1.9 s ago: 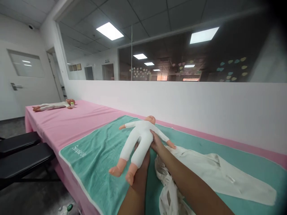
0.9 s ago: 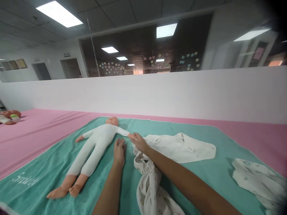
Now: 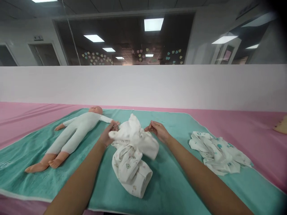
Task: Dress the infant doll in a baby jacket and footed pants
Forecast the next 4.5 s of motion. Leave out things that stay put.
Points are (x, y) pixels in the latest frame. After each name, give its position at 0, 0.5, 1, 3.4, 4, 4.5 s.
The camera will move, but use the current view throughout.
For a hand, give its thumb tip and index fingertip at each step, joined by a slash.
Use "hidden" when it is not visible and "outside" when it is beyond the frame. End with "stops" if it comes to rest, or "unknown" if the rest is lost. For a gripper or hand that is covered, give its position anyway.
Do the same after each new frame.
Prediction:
white baby jacket with teal print: (213, 152) (213, 152) (213, 152) (213, 152) (191, 138) (128, 106)
cream baby top: (137, 135) (134, 142) (131, 152) hidden hidden hidden
cream baby pants with small brown print: (131, 172) (134, 169) (136, 166) hidden hidden hidden

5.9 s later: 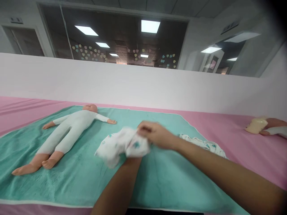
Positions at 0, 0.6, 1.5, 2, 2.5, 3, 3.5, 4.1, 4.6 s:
white baby jacket with teal print: (122, 145) (176, 135) (163, 137) (169, 135) (171, 164) (173, 167) (165, 178) (143, 148) (138, 136)
left hand: (157, 132)/(158, 132) (157, 131)/(162, 129) (149, 131)/(142, 125) (136, 121)/(133, 119) (183, 149)/(176, 147) (198, 131)/(193, 136) (171, 135)/(158, 138) (132, 126)/(127, 130) (127, 119)/(125, 121)
right hand: (141, 132)/(142, 135) (197, 112)/(200, 113) (181, 127)/(180, 128) (211, 127)/(201, 131) (208, 125)/(198, 127) (198, 143)/(185, 121) (199, 127)/(199, 128) (174, 127)/(175, 127) (157, 121)/(158, 118)

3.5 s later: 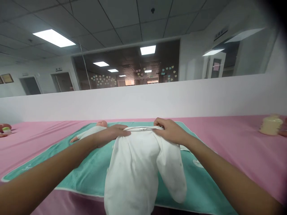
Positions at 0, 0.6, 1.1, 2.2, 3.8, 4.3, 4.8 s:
infant doll with white cloth body: (93, 131) (93, 131) (93, 131) (93, 131) (94, 134) (122, 134) (146, 141)
white baby jacket with teal print: (139, 167) (140, 154) (140, 146) (142, 141) (151, 143) stops
left hand: (131, 135)/(128, 138) (127, 135)/(124, 139) (129, 130)/(127, 132) (152, 151)/(152, 151) (91, 132)/(92, 137) (116, 137)/(116, 134) (141, 142)/(141, 144)
right hand: (157, 130)/(159, 131) (163, 134)/(165, 134) (155, 130)/(156, 128) unknown

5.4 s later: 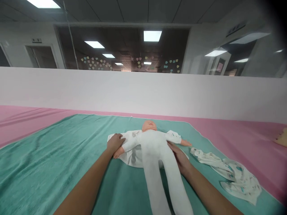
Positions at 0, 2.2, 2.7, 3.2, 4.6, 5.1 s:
infant doll with white cloth body: (155, 148) hidden (156, 149) (153, 147) (146, 142) (146, 143)
white baby jacket with teal print: (134, 150) (138, 146) (145, 143) (142, 145) (167, 144) (178, 144)
left hand: (124, 138)/(122, 138) (142, 132)/(143, 134) (161, 133)/(161, 134) (156, 130)/(156, 128) (164, 135)/(164, 133) (166, 138)/(165, 135)

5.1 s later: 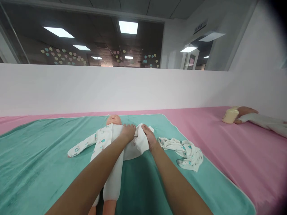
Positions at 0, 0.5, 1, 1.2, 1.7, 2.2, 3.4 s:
infant doll with white cloth body: (113, 141) (109, 146) stops
white baby jacket with teal print: (121, 139) (116, 138) (94, 150) (94, 148) (57, 174) stops
white baby pants with teal print: (186, 152) (186, 152) (186, 152) (186, 152) (190, 154) (126, 166) hidden
left hand: (136, 132)/(136, 130) (114, 124)/(116, 124) (97, 141)/(99, 141) (97, 142)/(99, 141) (98, 150)/(98, 142) (100, 201)/(110, 147) unknown
right hand: (142, 126)/(140, 127) (117, 146)/(116, 141) (118, 146)/(114, 141) (124, 142)/(123, 137) (167, 147)/(170, 146) (161, 118)/(158, 127) unknown

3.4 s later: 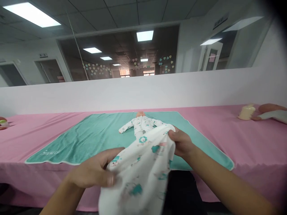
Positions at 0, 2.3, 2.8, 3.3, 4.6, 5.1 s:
white baby pants with teal print: (140, 173) (153, 169) (151, 163) (150, 157) (151, 148) (146, 139)
left hand: (121, 172)/(128, 161) (145, 168)/(147, 167) unknown

